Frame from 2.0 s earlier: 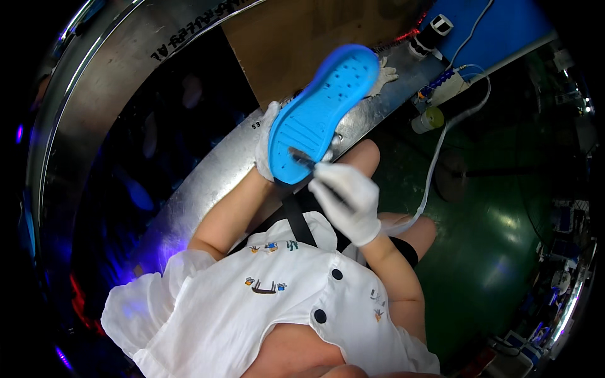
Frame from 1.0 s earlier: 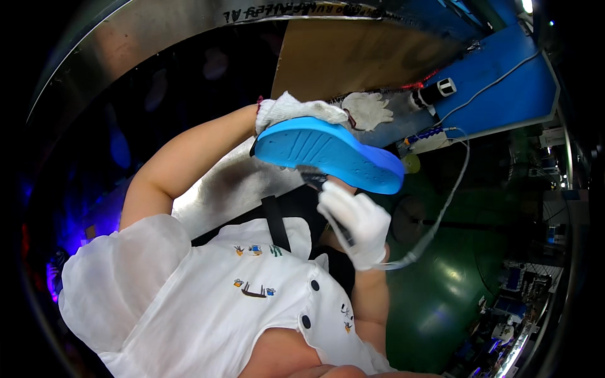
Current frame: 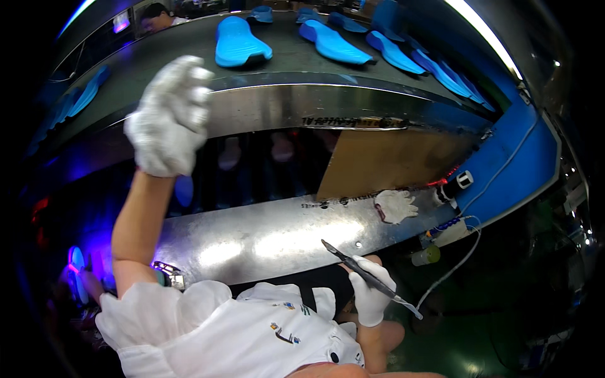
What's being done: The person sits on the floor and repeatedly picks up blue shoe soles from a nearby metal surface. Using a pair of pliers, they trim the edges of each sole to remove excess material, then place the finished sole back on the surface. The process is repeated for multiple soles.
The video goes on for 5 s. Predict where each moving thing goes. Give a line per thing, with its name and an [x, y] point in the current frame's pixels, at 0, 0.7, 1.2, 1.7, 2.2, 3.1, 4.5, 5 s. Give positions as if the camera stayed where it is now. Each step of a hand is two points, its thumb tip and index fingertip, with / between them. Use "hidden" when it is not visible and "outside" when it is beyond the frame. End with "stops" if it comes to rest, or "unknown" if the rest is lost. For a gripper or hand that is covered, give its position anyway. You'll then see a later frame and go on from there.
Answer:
black brush tool with hose: [362, 272] [338, 264] [363, 265] [384, 263] [375, 266] [349, 258] stops
blue shoe sole: hidden hidden hidden [304, 223] [327, 231] [339, 228] [336, 206] [342, 208]
right hand: [347, 272]/[360, 263] [327, 265]/[335, 252] [356, 261]/[361, 256] [378, 259]/[381, 258] [372, 261]/[374, 260] [346, 256]/[354, 250] [332, 260]/[340, 257] [332, 253]/[340, 250]

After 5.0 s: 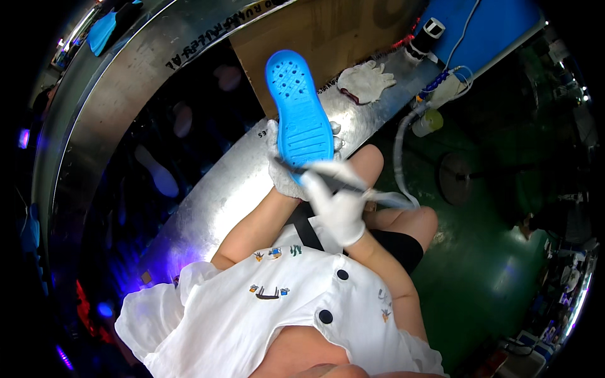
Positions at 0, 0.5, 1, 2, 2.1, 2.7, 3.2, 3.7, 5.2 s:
black brush tool with hose: [323, 179] [306, 193] [310, 188] [337, 203] [340, 211] [345, 210] [364, 197] [339, 186] [307, 145]
blue shoe sole: [300, 115] [295, 117] [312, 127] [332, 143] [332, 143] [340, 134] [272, 133] [77, 54] hidden
left hand: [266, 121]/[321, 109] [262, 120]/[314, 107] [276, 108]/[327, 121] [300, 115]/[309, 118] [299, 116]/[308, 118] [309, 111]/[330, 125] [190, 126]/[267, 118] [36, 134]/[33, 138] [274, 146]/[306, 149]
right hand: [301, 181]/[307, 174] [296, 193]/[305, 181] [313, 212]/[307, 201] [339, 207]/[330, 194] [338, 212]/[329, 199] [328, 209]/[327, 195] [349, 206]/[353, 187] [343, 190]/[344, 173] [303, 150]/[307, 145]

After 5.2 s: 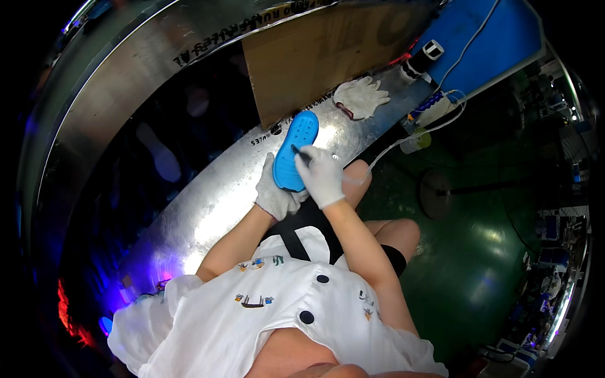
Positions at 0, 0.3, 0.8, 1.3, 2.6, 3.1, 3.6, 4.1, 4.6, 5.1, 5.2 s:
black brush tool with hose: [304, 156] [329, 162] [330, 183] [295, 217] [316, 220] [332, 221] [353, 222] [357, 208] [332, 194] [317, 204] [330, 200]
blue shoe sole: [295, 151] [314, 158] [300, 147] [294, 138] [328, 177] [323, 164] [310, 151] [137, 55] [86, 41] stops
left hand: [270, 154]/[302, 159] [278, 161]/[311, 164] [263, 156]/[307, 154] [260, 149]/[315, 150] [307, 140]/[311, 152] [293, 132]/[307, 136] [284, 113]/[292, 129] [56, 119]/[146, 36] unknown
right hand: [300, 160]/[304, 155] [315, 170]/[319, 165] [311, 179]/[315, 172] [297, 207]/[299, 198] [315, 226]/[310, 215] [335, 226]/[324, 214] [347, 220]/[344, 209] [338, 220]/[347, 203] [323, 204]/[324, 188] [312, 209]/[316, 193] [323, 205]/[329, 190]

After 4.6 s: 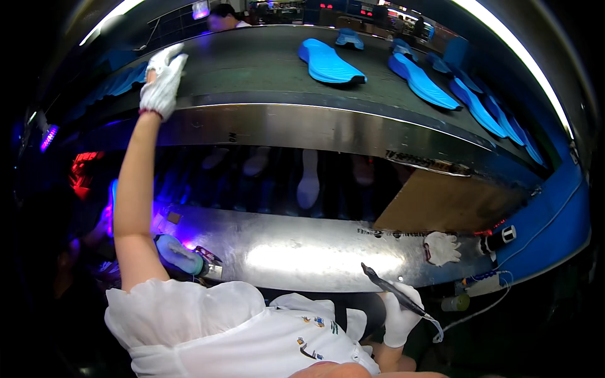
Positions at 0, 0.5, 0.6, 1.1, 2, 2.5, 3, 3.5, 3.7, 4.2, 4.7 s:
black brush tool with hose: [394, 291] [380, 292] [389, 295] [421, 310] [382, 287] [401, 288] [397, 293] [373, 304] [374, 311] [389, 313] [399, 317]
blue shoe sole: hidden [160, 65] [166, 62] [376, 233] [393, 265] [393, 254] [398, 251] [399, 286] [395, 285] [396, 275] [403, 269]
left hand: [171, 62]/[175, 50] [152, 76]/[152, 71] [159, 67]/[161, 62] [344, 285]/[350, 281] [373, 255]/[395, 277] [374, 240]/[398, 263] [377, 234]/[404, 260] [399, 261]/[401, 270] [394, 273]/[400, 270] [392, 247]/[394, 248] [403, 241]/[401, 255]
right hand: [384, 294]/[392, 284] [374, 293]/[384, 285] [383, 295]/[393, 288] [418, 309]/[423, 307] [387, 280]/[394, 277] [386, 289]/[393, 283] [379, 291]/[387, 285] [370, 305]/[376, 295] [375, 311]/[378, 302] [389, 316]/[394, 306] [395, 317]/[404, 306]

